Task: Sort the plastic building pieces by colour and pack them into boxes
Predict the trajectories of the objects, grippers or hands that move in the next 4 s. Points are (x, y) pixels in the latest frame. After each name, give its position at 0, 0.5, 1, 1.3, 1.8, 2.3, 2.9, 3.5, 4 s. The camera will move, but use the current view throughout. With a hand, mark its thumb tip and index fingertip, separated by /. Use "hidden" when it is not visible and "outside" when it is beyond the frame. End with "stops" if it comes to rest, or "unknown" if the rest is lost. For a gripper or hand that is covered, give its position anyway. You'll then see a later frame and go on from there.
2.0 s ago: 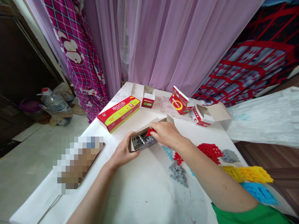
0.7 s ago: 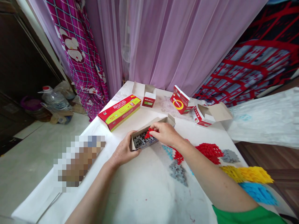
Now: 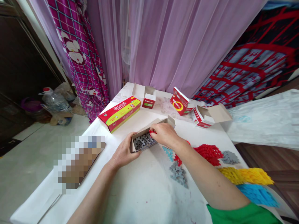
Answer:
red triangular piece: (152, 132) (152, 134) (140, 140) (148, 134) (161, 131) (159, 131) (193, 158) (188, 169) (188, 169)
right hand: (154, 132)/(152, 132) (153, 133)/(151, 133) (142, 139)/(139, 138) (150, 132)/(148, 131) (161, 130)/(159, 130) (162, 129)/(158, 128) (200, 159)/(197, 154) (239, 157)/(234, 152) (232, 156)/(225, 153)

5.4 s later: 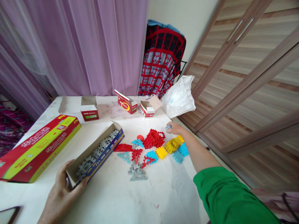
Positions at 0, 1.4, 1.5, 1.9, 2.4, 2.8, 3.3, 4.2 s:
stack of grey square pieces: (169, 127) (86, 160) (87, 160) (84, 168) (90, 160) (92, 160) (93, 161) (94, 159)
right hand: (167, 132)/(166, 128) (82, 171)/(78, 156) (83, 168)/(80, 154) (86, 176)/(76, 168) (92, 158)/(86, 146) (93, 161)/(92, 146) (96, 156)/(96, 146) (100, 148)/(100, 148)

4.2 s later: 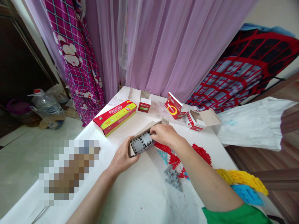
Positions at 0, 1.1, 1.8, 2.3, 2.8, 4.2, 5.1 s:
long blue cardboard box: (147, 139) (146, 139) (145, 139) (146, 139) (147, 138) (138, 146) (138, 146)
stack of grey square pieces: (143, 141) (141, 143) (145, 138) (148, 137) hidden hidden hidden
grey triangular piece: (172, 175) (172, 175) (172, 175) (172, 175) (172, 175) (171, 173) (155, 129)
left hand: (137, 154)/(133, 137) (137, 154)/(134, 137) (136, 152)/(133, 136) (136, 152)/(133, 136) (135, 151)/(132, 135) (127, 161)/(121, 142) (126, 161)/(122, 142)
right hand: (152, 135)/(151, 135) (150, 133)/(145, 134) (151, 135)/(153, 129) (160, 131)/(161, 124) (173, 124)/(170, 125) (175, 181)/(172, 174) (157, 129)/(152, 130)

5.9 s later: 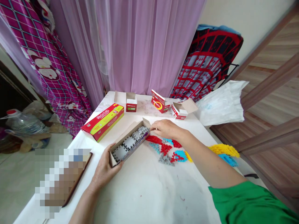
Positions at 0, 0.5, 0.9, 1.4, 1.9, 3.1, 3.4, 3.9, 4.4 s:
grey triangular piece: (166, 160) (165, 161) (163, 163) (154, 146) (137, 134) hidden hidden hidden hidden
right hand: (154, 132)/(150, 133) (168, 164)/(164, 158) (168, 163)/(163, 160) (157, 147)/(151, 143) (142, 135)/(135, 132) (167, 136)/(163, 134) (167, 139)/(165, 138) stops

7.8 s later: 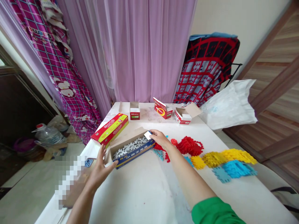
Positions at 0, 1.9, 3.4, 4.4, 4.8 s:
left hand: (116, 159)/(103, 144) (102, 140)/(108, 143) (108, 160)/(114, 151) (113, 159)/(119, 150) (114, 163)/(121, 154)
right hand: (150, 136)/(146, 132) (139, 126)/(140, 129) (149, 143)/(143, 140) (150, 144)/(144, 141) (151, 150)/(145, 144)

